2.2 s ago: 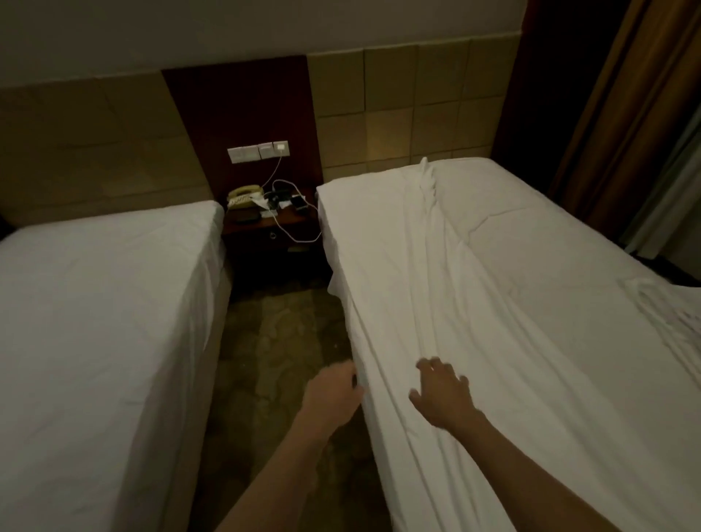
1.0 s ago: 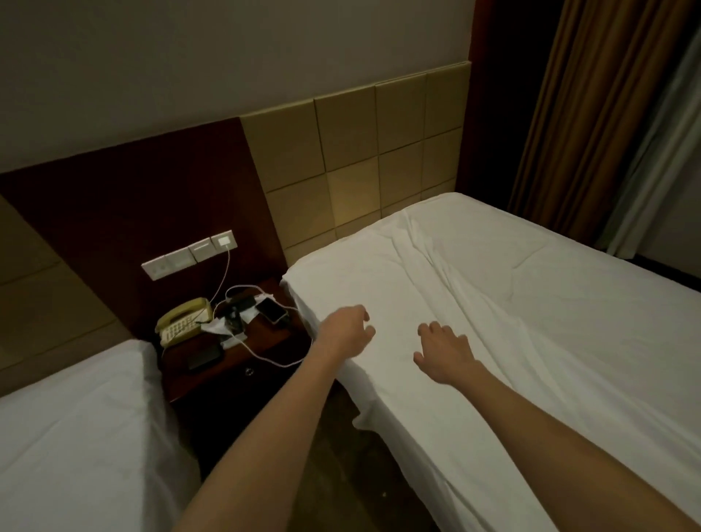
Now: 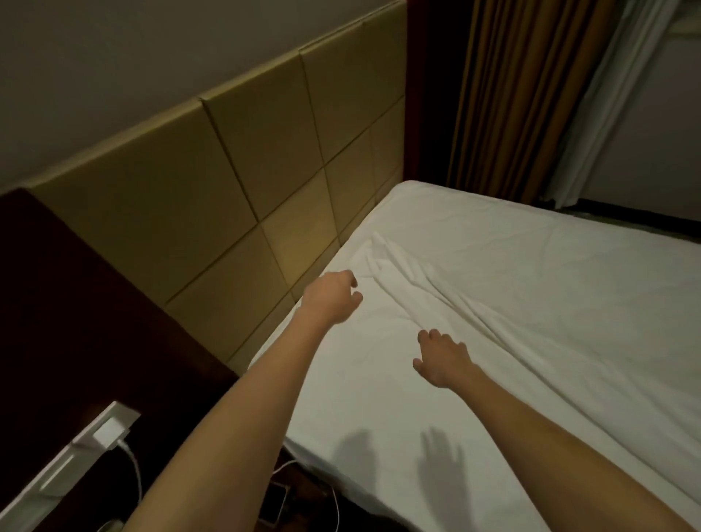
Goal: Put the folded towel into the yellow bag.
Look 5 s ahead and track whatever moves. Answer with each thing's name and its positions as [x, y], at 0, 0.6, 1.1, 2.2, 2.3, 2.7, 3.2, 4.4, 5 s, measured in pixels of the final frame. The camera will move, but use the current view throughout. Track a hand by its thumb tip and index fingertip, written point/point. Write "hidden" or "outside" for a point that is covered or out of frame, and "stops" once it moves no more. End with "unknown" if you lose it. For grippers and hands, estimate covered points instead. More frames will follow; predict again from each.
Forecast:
large white sheet: [580, 389] [580, 389] [432, 285] [442, 289] [448, 293] [467, 302] [449, 294] [391, 385] [412, 393]
left hand: [356, 288]/[351, 279] [359, 290]/[354, 289] [364, 275]/[364, 282] [356, 245]/[353, 249] [352, 254]/[348, 255] [378, 274]/[377, 261] [349, 230]/[351, 221] [245, 407]/[244, 399] [259, 410]/[243, 385]
right hand: [414, 355]/[422, 337] [374, 274]/[384, 267] [388, 278]/[388, 280] [405, 288]/[404, 279] [421, 279]/[419, 271] [445, 290]/[443, 285] [422, 256]/[429, 268] [311, 444]/[297, 430] [324, 459]/[320, 458]

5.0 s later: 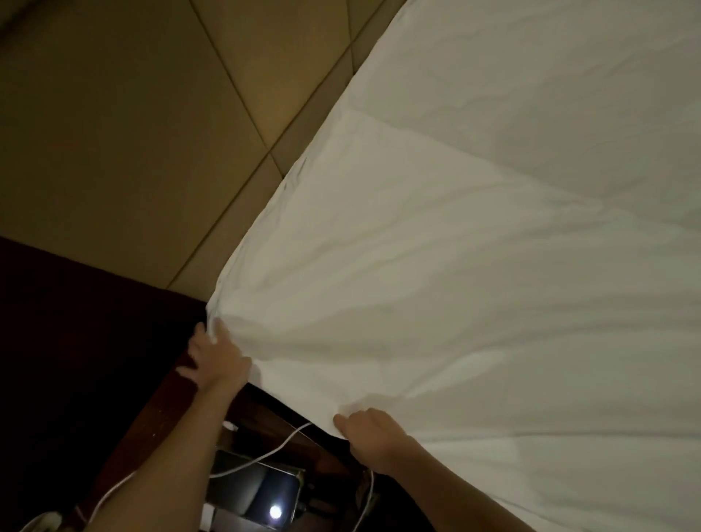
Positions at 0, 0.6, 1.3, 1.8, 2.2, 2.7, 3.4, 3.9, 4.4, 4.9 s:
large white sheet: [504, 329] [590, 366] [590, 366] [590, 366] [590, 366] [590, 366] outside outside outside outside
left hand: [244, 355]/[212, 319] [574, 185]/[568, 153] outside outside unknown
right hand: [359, 433]/[350, 428] [492, 375]/[507, 350] outside unknown

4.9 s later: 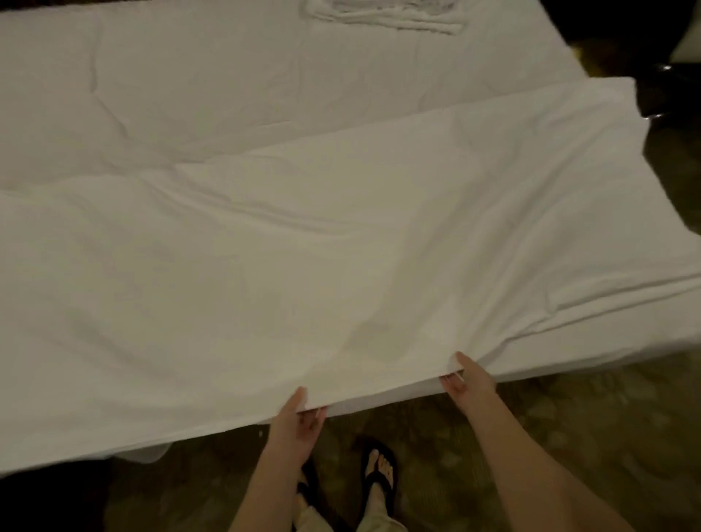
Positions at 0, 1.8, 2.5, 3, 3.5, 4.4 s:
large white sheet: [296, 280] [390, 251] [376, 278] [270, 296] stops
left hand: [310, 391]/[315, 391] [519, 321]/[496, 333] [544, 328]/[544, 331] [490, 313]/[471, 320] [152, 298]/[137, 288] outside
right hand: [448, 353]/[452, 355] [691, 247]/[669, 264] unknown

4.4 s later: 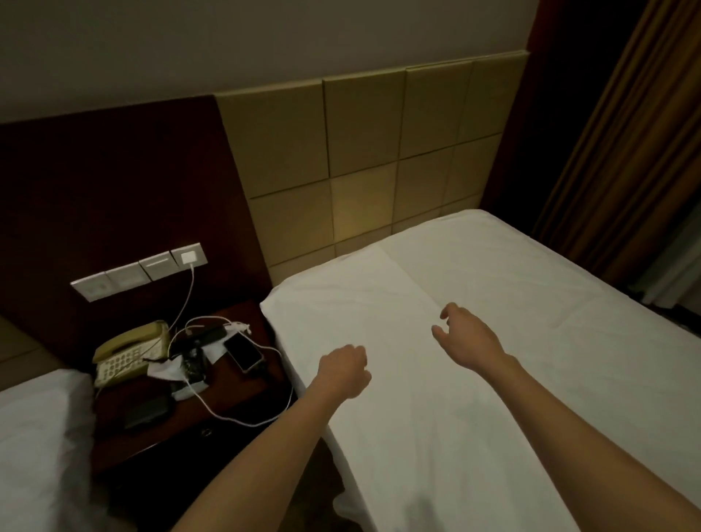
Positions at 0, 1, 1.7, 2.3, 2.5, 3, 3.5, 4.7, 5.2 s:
large white sheet: [449, 450] [449, 450] [449, 450] [347, 295] [350, 290] [352, 293] [364, 311] [435, 404] [453, 434]
left hand: [367, 366]/[360, 358] [299, 288]/[297, 289] [297, 291]/[289, 288] [301, 272]/[296, 282] [305, 264]/[299, 274] [304, 279]/[300, 274] [346, 296]/[341, 285] [472, 338]/[471, 335] [513, 395]/[522, 383]
right hand: [433, 323]/[443, 312] [348, 248]/[354, 246] [372, 259]/[388, 257] [385, 252]/[388, 255] [391, 242]/[396, 244] [378, 250]/[385, 240] [369, 274]/[375, 265] [529, 385]/[529, 397] [540, 397]/[543, 409]

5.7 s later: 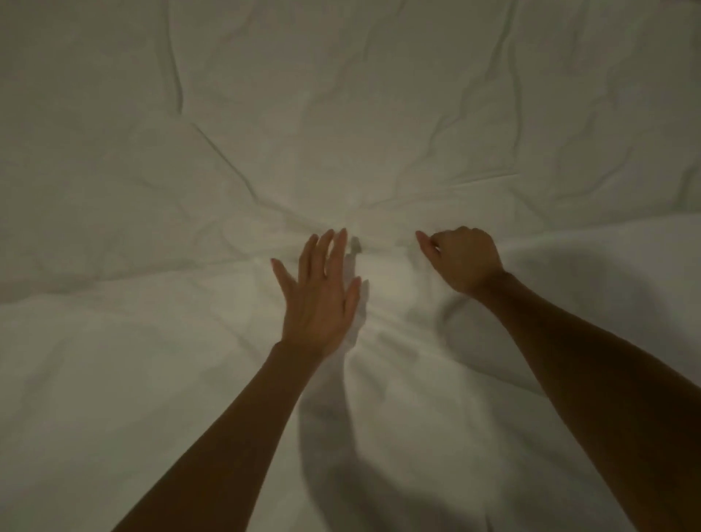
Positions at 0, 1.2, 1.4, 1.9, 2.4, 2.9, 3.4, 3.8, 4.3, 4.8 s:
large white sheet: [350, 389] [389, 385] [387, 386] [368, 391] [368, 391] [368, 391] [368, 391] [499, 379] [561, 372] [652, 349]
left hand: [357, 275]/[340, 235] [393, 243]/[386, 242] [392, 238]/[388, 239] [411, 288]/[401, 251] [305, 320]/[276, 285] [309, 320]/[284, 286] [519, 336]/[502, 288] [576, 251]/[554, 237] [567, 228]/[553, 225] [611, 244]/[589, 207]
right hand: [416, 227]/[440, 248] [502, 249]/[502, 249] [515, 231]/[511, 238] [426, 278]/[425, 243] [440, 247]/[457, 214] [433, 268]/[441, 236] [549, 306]/[560, 270] [690, 246]/[689, 226] [690, 218]/[697, 222] [635, 251]/[618, 213]

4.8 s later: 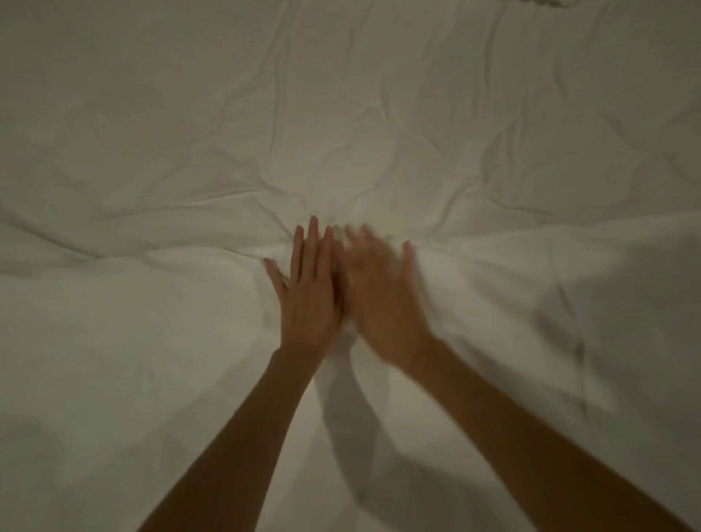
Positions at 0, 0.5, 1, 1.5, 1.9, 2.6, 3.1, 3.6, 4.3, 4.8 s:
large white sheet: [334, 389] [334, 389] [405, 385] [439, 372] [439, 372] [473, 358] [369, 385] stops
left hand: [333, 273]/[324, 231] [377, 299]/[365, 258] [508, 273]/[497, 228] [562, 289]/[525, 250] [594, 283]/[561, 249] [687, 275]/[660, 234] [619, 371]/[592, 321] outside outside outside
right hand: [349, 282]/[348, 239] [509, 234]/[521, 199] [628, 229]/[631, 214] [613, 210]/[592, 194] outside/[693, 217] outside outside/[693, 349] outside outside outside

